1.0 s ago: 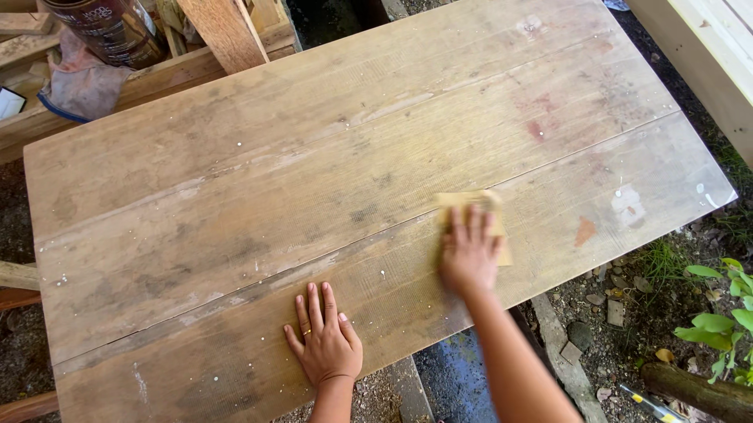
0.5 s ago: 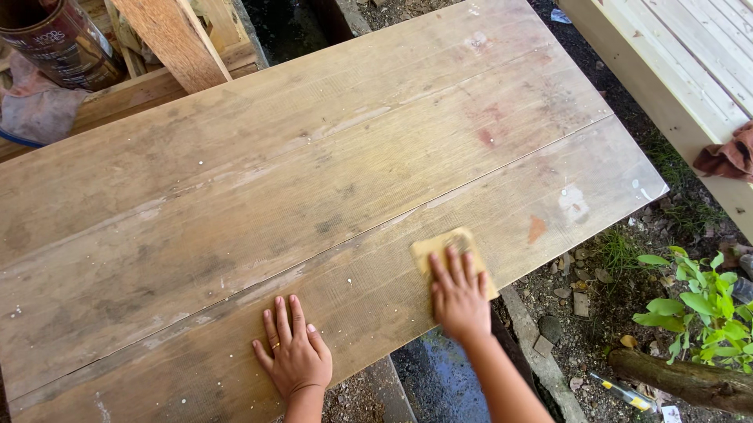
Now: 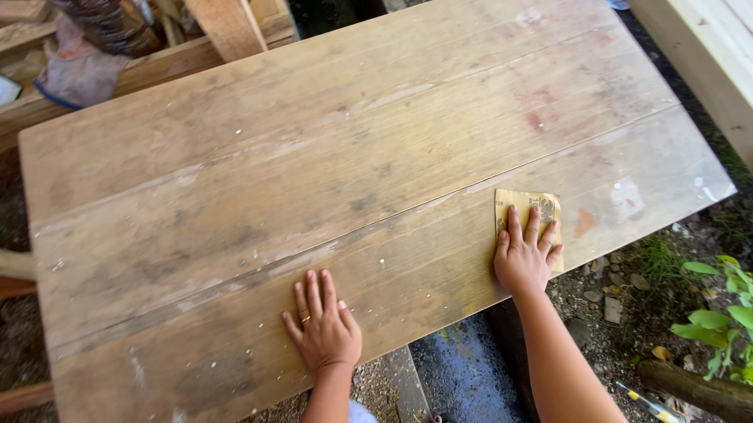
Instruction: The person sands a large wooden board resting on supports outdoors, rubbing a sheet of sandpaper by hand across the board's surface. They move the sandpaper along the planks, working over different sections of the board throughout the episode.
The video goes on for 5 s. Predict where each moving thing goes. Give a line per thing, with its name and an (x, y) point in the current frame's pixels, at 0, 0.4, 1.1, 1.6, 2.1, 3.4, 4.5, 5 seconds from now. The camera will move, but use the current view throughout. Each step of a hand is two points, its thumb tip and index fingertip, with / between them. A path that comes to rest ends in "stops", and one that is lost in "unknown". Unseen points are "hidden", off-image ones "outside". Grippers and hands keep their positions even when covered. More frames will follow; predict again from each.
yellow sandpaper sheet: (528, 231) (433, 265) (250, 325) (305, 293) (311, 286) (323, 314) (318, 324) (318, 324)
left hand: (340, 303)/(323, 270) (353, 288)/(336, 257) (238, 330)/(222, 304) (326, 288)/(306, 252) (343, 288)/(324, 253) (355, 320)/(347, 282) (343, 320)/(340, 286) (339, 318)/(344, 282)
right hand: (502, 229)/(513, 203) (408, 270)/(412, 240) (307, 314)/(319, 279) (395, 286)/(419, 263) (389, 294)/(413, 271) (394, 299)/(411, 275) unknown

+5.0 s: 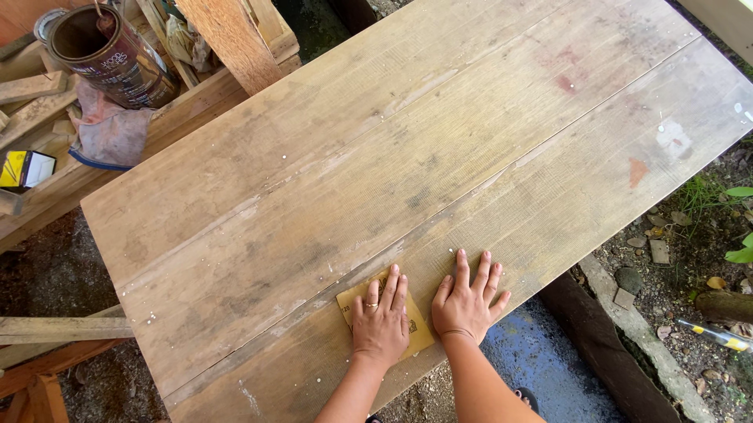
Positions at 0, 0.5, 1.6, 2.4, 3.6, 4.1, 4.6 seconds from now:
yellow sandpaper sheet: (385, 320) (385, 321) (386, 303) (392, 287) (418, 269) (351, 336) (312, 390)
left hand: (402, 310)/(399, 275) (403, 307)/(400, 271) (410, 283)/(409, 252) (416, 277)/(413, 246) (440, 250)/(414, 223) (363, 312)/(333, 294) (314, 357)/(274, 354)
right hand: (448, 278)/(462, 252) (448, 279)/(462, 254) (446, 282)/(460, 255) (446, 284)/(460, 258) (497, 268)/(498, 245) (420, 270)/(418, 239) (333, 293)/(317, 271)

